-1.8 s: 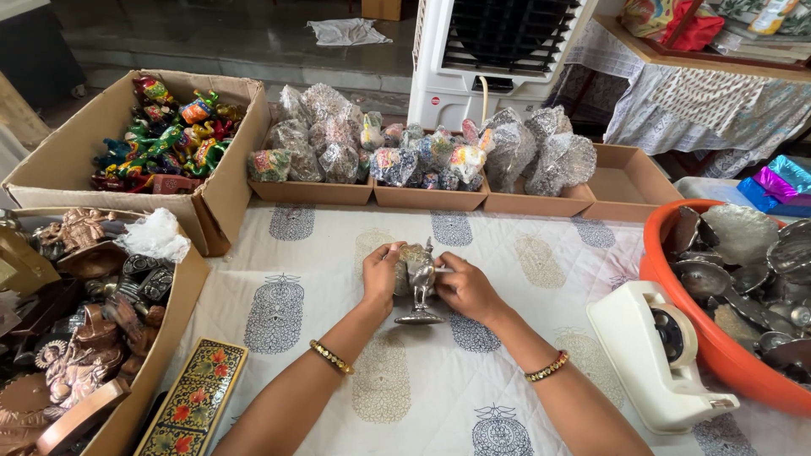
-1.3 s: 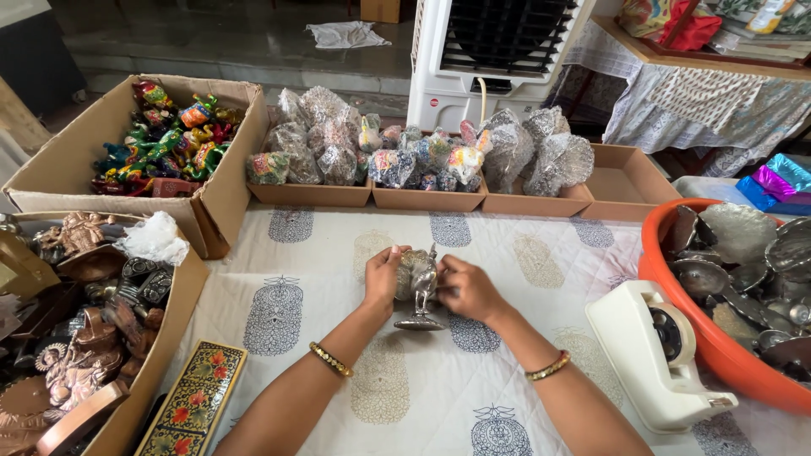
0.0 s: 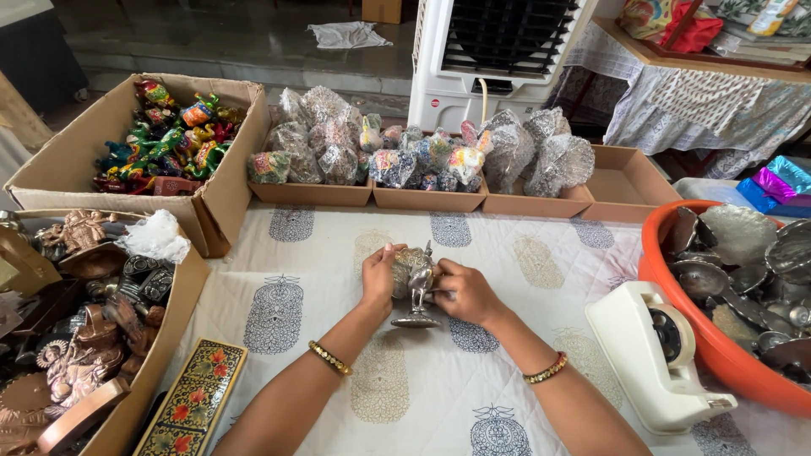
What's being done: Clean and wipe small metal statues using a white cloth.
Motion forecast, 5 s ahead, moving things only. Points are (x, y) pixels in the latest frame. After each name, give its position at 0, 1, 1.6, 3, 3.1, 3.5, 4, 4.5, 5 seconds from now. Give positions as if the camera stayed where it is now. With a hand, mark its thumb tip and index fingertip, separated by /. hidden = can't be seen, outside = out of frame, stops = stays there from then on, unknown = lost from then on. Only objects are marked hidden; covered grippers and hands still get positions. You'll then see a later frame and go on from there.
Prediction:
small white wiping cloth: (436, 294) (424, 261) (425, 258) (444, 297) (444, 295) (447, 278) (426, 259) (423, 266) (420, 267)
right hand: (438, 295)/(433, 290) (440, 276)/(428, 264) (441, 274)/(438, 268) (439, 302)/(435, 297) (439, 298)/(435, 294) (445, 279)/(438, 267) (443, 272)/(441, 266) (439, 285)/(429, 270) (434, 287)/(419, 268)

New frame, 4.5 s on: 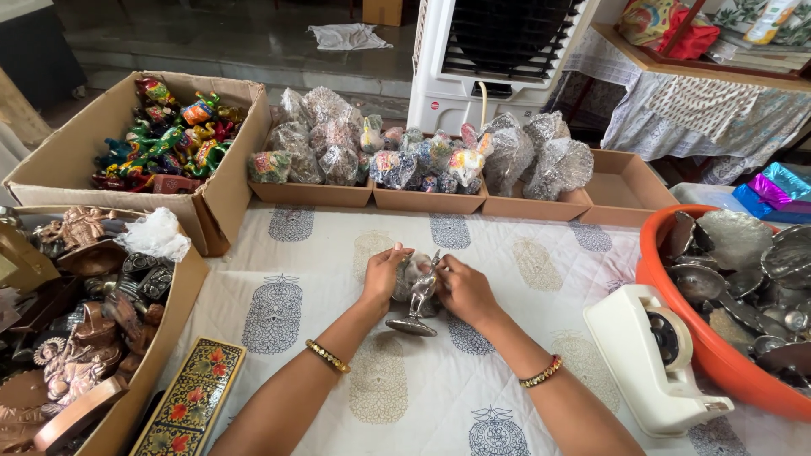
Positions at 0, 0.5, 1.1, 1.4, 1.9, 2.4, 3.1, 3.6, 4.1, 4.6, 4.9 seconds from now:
small silver metal statue with round base and scalloped dish: (418, 290) (418, 289) (417, 298) (427, 278) (435, 247) (423, 265) (416, 270) (418, 273) stops
small white wiping cloth: (422, 266) (419, 267) (438, 272) (458, 260) (469, 270) (456, 283) (444, 277) (440, 275) (448, 280) (434, 260) (433, 262)
left hand: (399, 243)/(416, 253) (400, 241)/(419, 254) (408, 243)/(410, 252) (389, 232)/(413, 244) (422, 256)/(405, 230) (422, 266)/(414, 253) (406, 253)/(416, 254) (408, 257)/(418, 260) stops
right hand: (438, 285)/(429, 271) (433, 287)/(418, 268) (433, 281)/(426, 261) (452, 262)/(451, 243) (469, 254)/(478, 242) (445, 268)/(449, 250) (436, 279)/(434, 260) (436, 281)/(432, 267) (443, 282)/(438, 267) (445, 276)/(432, 256) (442, 273)/(435, 253)

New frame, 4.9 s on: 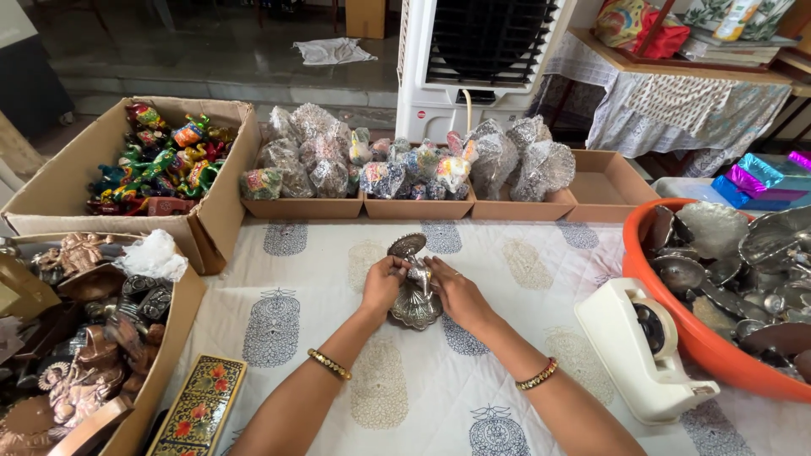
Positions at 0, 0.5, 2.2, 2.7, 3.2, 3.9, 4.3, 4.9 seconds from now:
small white wiping cloth: (424, 271) (435, 306) (457, 313) (457, 313) (457, 313) (430, 293) (430, 282) (426, 277)
right hand: (434, 281)/(426, 263) (432, 315)/(421, 292) unknown

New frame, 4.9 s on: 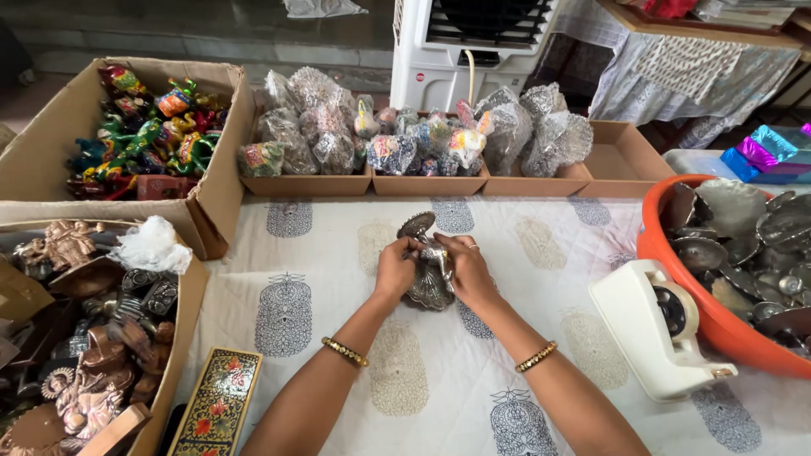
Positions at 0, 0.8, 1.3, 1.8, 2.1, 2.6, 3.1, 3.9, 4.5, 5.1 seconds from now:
small white wiping cloth: (437, 253) (440, 254) (438, 255) (441, 279) (460, 272) (446, 259) (460, 268) (445, 252) (446, 256) (444, 249)
right hand: (447, 262)/(434, 240) (454, 266)/(444, 256) (454, 269)/(444, 249) (441, 298)/(438, 288) (453, 287)/(453, 282) (453, 278)/(450, 272) (464, 290)/(451, 277) (454, 257)/(448, 239) (451, 253)/(447, 239) (459, 256)/(447, 241)

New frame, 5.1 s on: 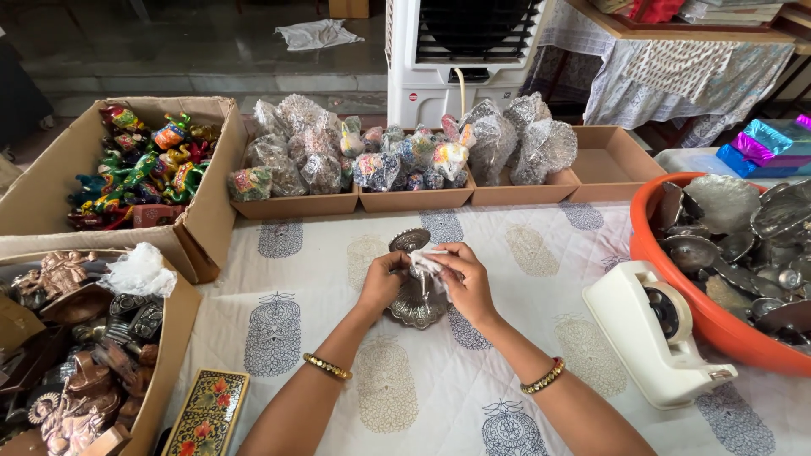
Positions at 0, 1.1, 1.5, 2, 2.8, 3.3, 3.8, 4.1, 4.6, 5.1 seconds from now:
small silver metal statue with round base and scalloped dish: (417, 284) (406, 266) (416, 265) (421, 277) (421, 284) (407, 289) stops
small white wiping cloth: (428, 265) (418, 306) (438, 295) (447, 312) (442, 264) (430, 284) (435, 278) (420, 287) (423, 291) (432, 276)
left hand: (407, 276)/(412, 270) (395, 266)/(404, 257) (414, 271)/(406, 257) (408, 272)/(429, 254) (418, 283)/(413, 264) (416, 280)/(416, 268) stops
right hand: (442, 270)/(429, 256) (432, 285)/(422, 280) (445, 271)/(440, 267) (446, 290)/(434, 285) (440, 262)/(446, 248) (429, 284)/(432, 272) (440, 274)/(441, 259) (431, 304)/(426, 297) (437, 300)/(436, 297) (447, 281)/(437, 272)

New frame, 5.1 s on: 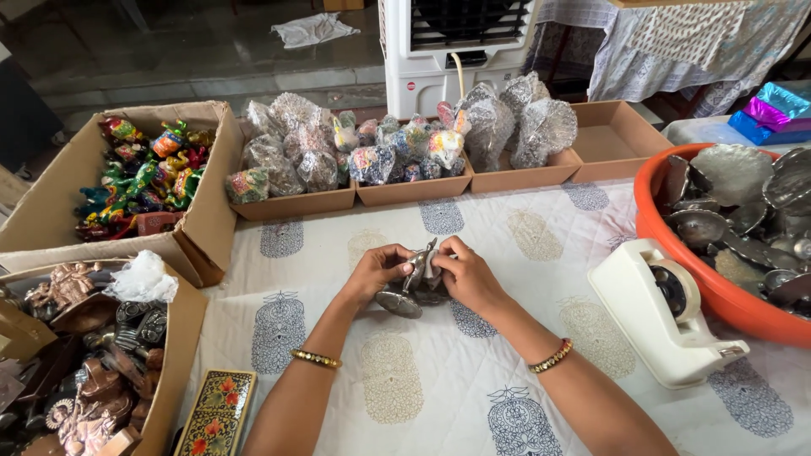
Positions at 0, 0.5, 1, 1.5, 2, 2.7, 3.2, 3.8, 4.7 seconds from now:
small white wiping cloth: (431, 266) (434, 272) (435, 286) (432, 287) (435, 251) (444, 260) (436, 250) (440, 291) (426, 284)
right hand: (446, 270)/(435, 262) (422, 277)/(429, 258) (428, 287)/(428, 273) (428, 289)/(423, 274) (439, 256)/(438, 234) (449, 251)/(448, 235) (438, 250)/(436, 235) (434, 280)/(435, 272) (422, 283)/(421, 264)

